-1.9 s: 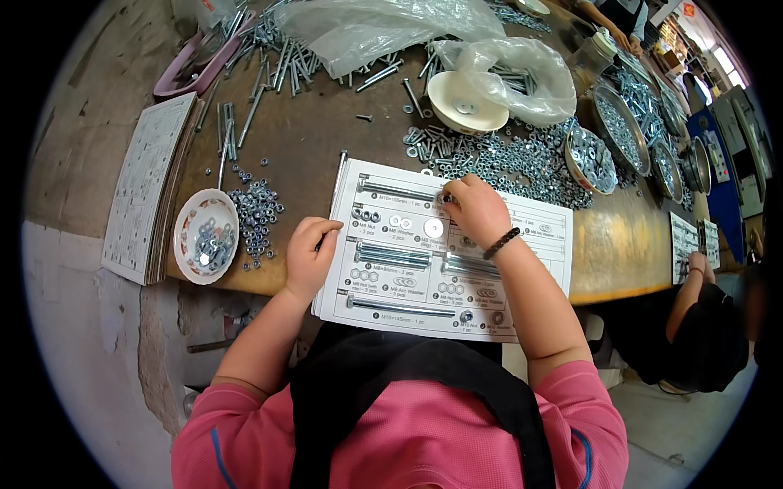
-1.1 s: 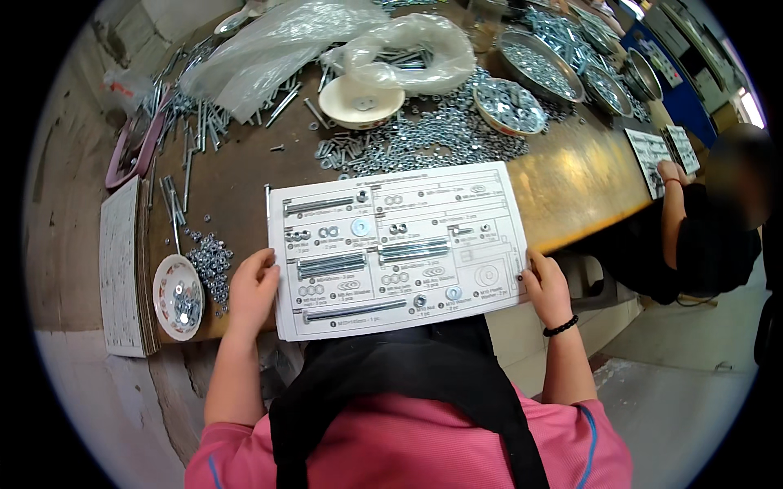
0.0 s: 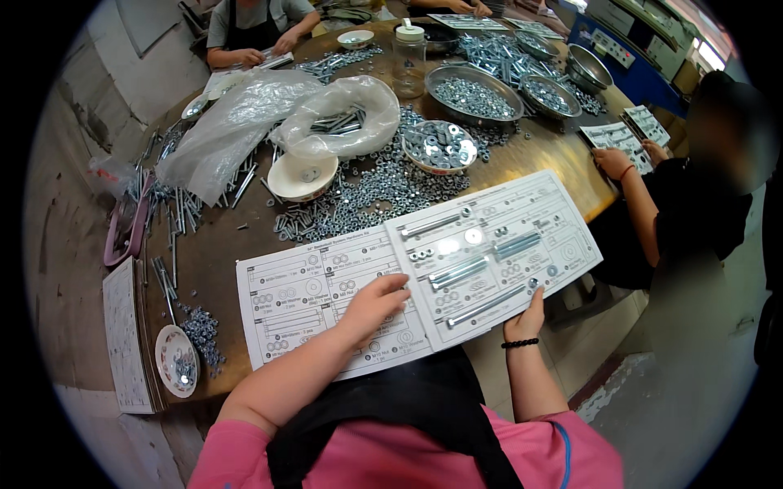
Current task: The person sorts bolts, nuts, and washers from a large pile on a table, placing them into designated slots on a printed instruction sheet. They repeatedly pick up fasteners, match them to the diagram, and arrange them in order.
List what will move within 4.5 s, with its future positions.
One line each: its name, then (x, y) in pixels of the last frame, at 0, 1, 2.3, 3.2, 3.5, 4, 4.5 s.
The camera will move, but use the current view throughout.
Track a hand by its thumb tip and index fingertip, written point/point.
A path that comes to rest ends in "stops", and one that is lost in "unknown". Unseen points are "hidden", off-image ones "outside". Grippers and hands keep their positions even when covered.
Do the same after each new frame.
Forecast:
printed sheet filled with fasteners: (494, 254) (538, 220) stops
left hand: (406, 294)/(405, 280) (275, 266)/(268, 243) (286, 232)/(282, 225) (294, 420)/(297, 418) (256, 375)/(254, 369) (246, 331)/(248, 322) (247, 254)/(241, 254)
right hand: (541, 286)/(531, 273) (599, 256)/(597, 252) (381, 292)/(376, 285) (390, 270)/(386, 265) (383, 269)/(382, 263) (384, 277)/(382, 272) (379, 287)/(376, 282)

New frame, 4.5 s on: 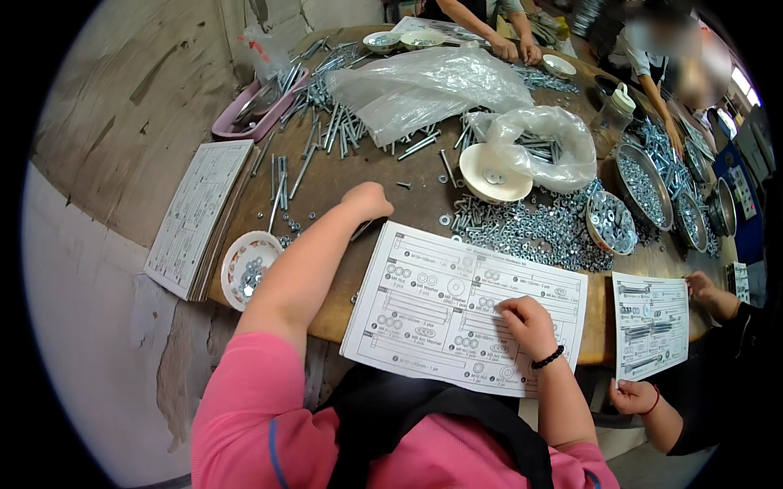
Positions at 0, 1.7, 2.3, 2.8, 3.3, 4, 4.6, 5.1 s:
bunch of long silver bolts: hidden (418, 178) (425, 300) (418, 309) stops
left hand: (387, 209)/(377, 205) (406, 201)/(405, 199) (399, 301)/(404, 296) (397, 318)/(405, 298) (392, 316)/(401, 299) (316, 179)/(310, 169) (342, 157)/(335, 155) (366, 195)/(358, 190)
right hand: (504, 315)/(503, 308) (497, 316)/(495, 306) (495, 290)/(493, 284) (437, 324)/(446, 300) (439, 324)/(444, 312) (474, 308)/(472, 295) (476, 307)/(473, 295) (472, 302)/(471, 289)

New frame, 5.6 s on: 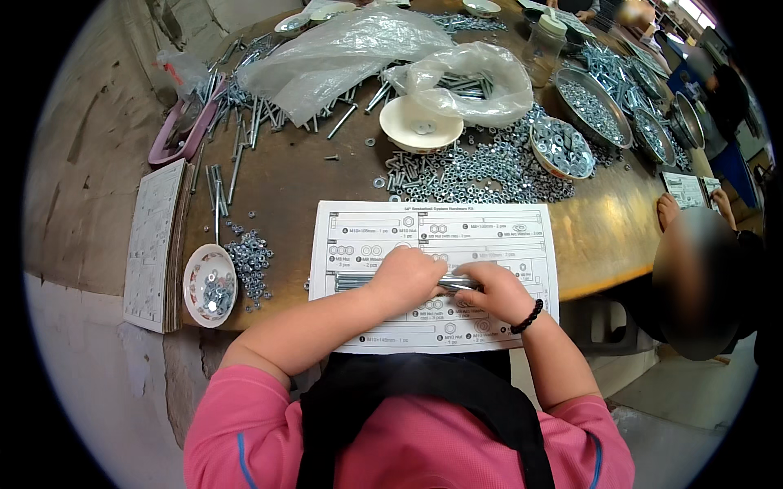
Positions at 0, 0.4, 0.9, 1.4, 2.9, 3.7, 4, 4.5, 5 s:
left hand: (442, 293)/(430, 276) (430, 295)/(433, 267) (421, 290)/(430, 275) (433, 291)/(438, 271) (406, 196)/(403, 191) (493, 272)/(489, 266) (458, 265)/(456, 255) (331, 245)/(329, 232) (369, 188)/(367, 178)
right hand: (460, 295)/(457, 273) (482, 292)/(486, 275) (480, 296)/(479, 283) (478, 291)/(478, 265) (483, 186)/(487, 185) (523, 269)/(526, 260) (552, 198)/(553, 195) (414, 198)/(412, 197) (395, 194)/(391, 196)

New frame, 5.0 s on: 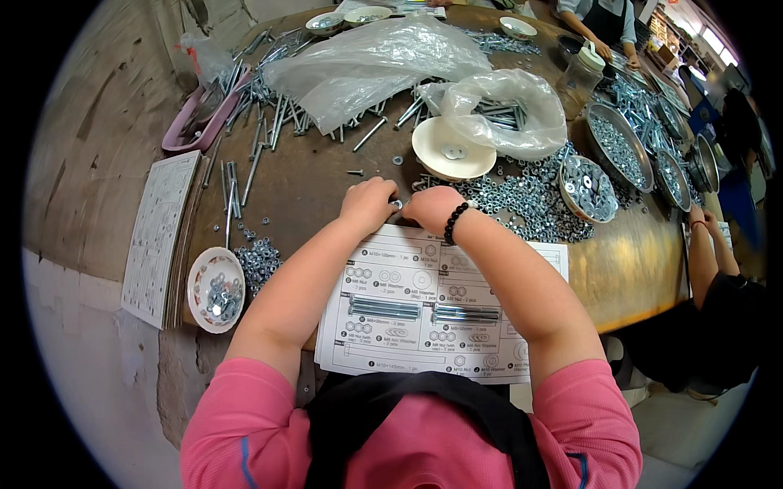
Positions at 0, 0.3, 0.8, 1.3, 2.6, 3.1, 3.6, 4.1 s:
plain cream bowl: (454, 149) (454, 149) (454, 149) (454, 149) (328, 160) (256, 153) (202, 201) (203, 193)
medium flat washer: (396, 204) (404, 206) (479, 267) hidden (493, 361) stops
left hand: (392, 206)/(390, 195) (395, 207)/(391, 200) (428, 251)/(433, 240) (355, 278)/(357, 271) (292, 154)/(293, 132) (220, 166)/(218, 156) (190, 227)/(196, 224) (200, 188)/(187, 182)
right hand: (418, 217)/(413, 218) (417, 212)/(417, 207) (480, 268)/(483, 263) (495, 358)/(495, 349) unknown

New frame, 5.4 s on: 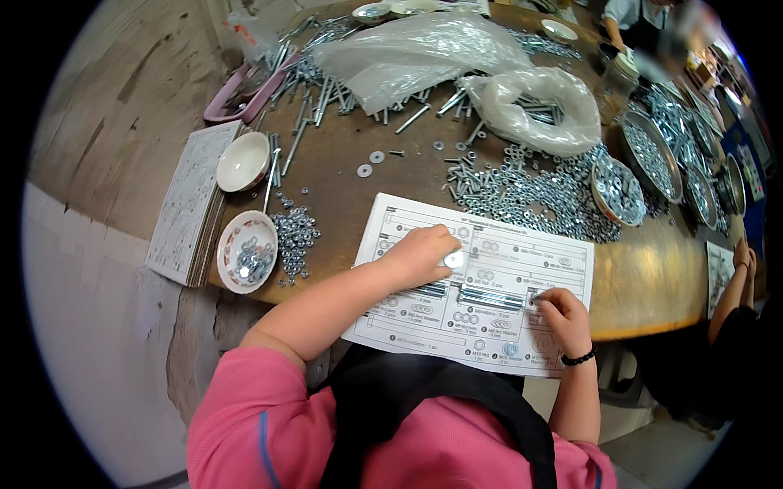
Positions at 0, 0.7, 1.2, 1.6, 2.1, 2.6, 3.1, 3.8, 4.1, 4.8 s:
pair of hex nuts: hidden hidden hidden hidden hidden hidden hidden (440, 215) (489, 271) (487, 275)
three hex nuts: hidden hidden hidden hidden hidden hidden hidden (304, 277) (323, 275) (393, 247)
left hand: (446, 269)/(453, 248) (272, 259)/(270, 247) (323, 229)/(319, 223) (428, 253)/(425, 244) (398, 258)/(414, 253) (313, 291)/(308, 273) (312, 288)/(305, 277) (315, 283)/(309, 272) (330, 281)/(325, 270) (389, 252)/(395, 239)
right hand: (542, 305)/(542, 298) (533, 299)/(532, 292) (518, 292)/(516, 284) (472, 285)/(473, 276) (442, 268)/(431, 258) (406, 254)/(399, 245) (328, 243)/(322, 237) (444, 225)/(440, 212) (492, 278)/(489, 269) (520, 293)/(521, 279)

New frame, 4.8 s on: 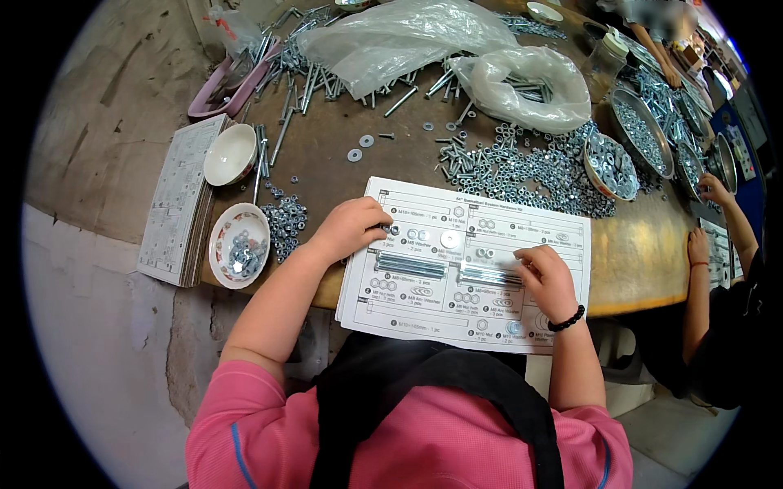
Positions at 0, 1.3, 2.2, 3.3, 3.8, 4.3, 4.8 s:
extra-long hex bolt: hidden hidden hidden (304, 142) (444, 261) (402, 310) (416, 315)
left hand: (383, 236)/(388, 222) (428, 95)/(431, 93) (319, 70)/(308, 56) (284, 168)/(281, 167) (416, 304)/(417, 291) (368, 316)/(374, 294) (363, 311)/(368, 297)
right hand: (519, 270)/(519, 256) (522, 227)/(517, 223) (525, 228)/(521, 224) (528, 219)/(522, 217) (427, 283)/(419, 272) (432, 310)/(435, 304) (474, 324)/(471, 318)

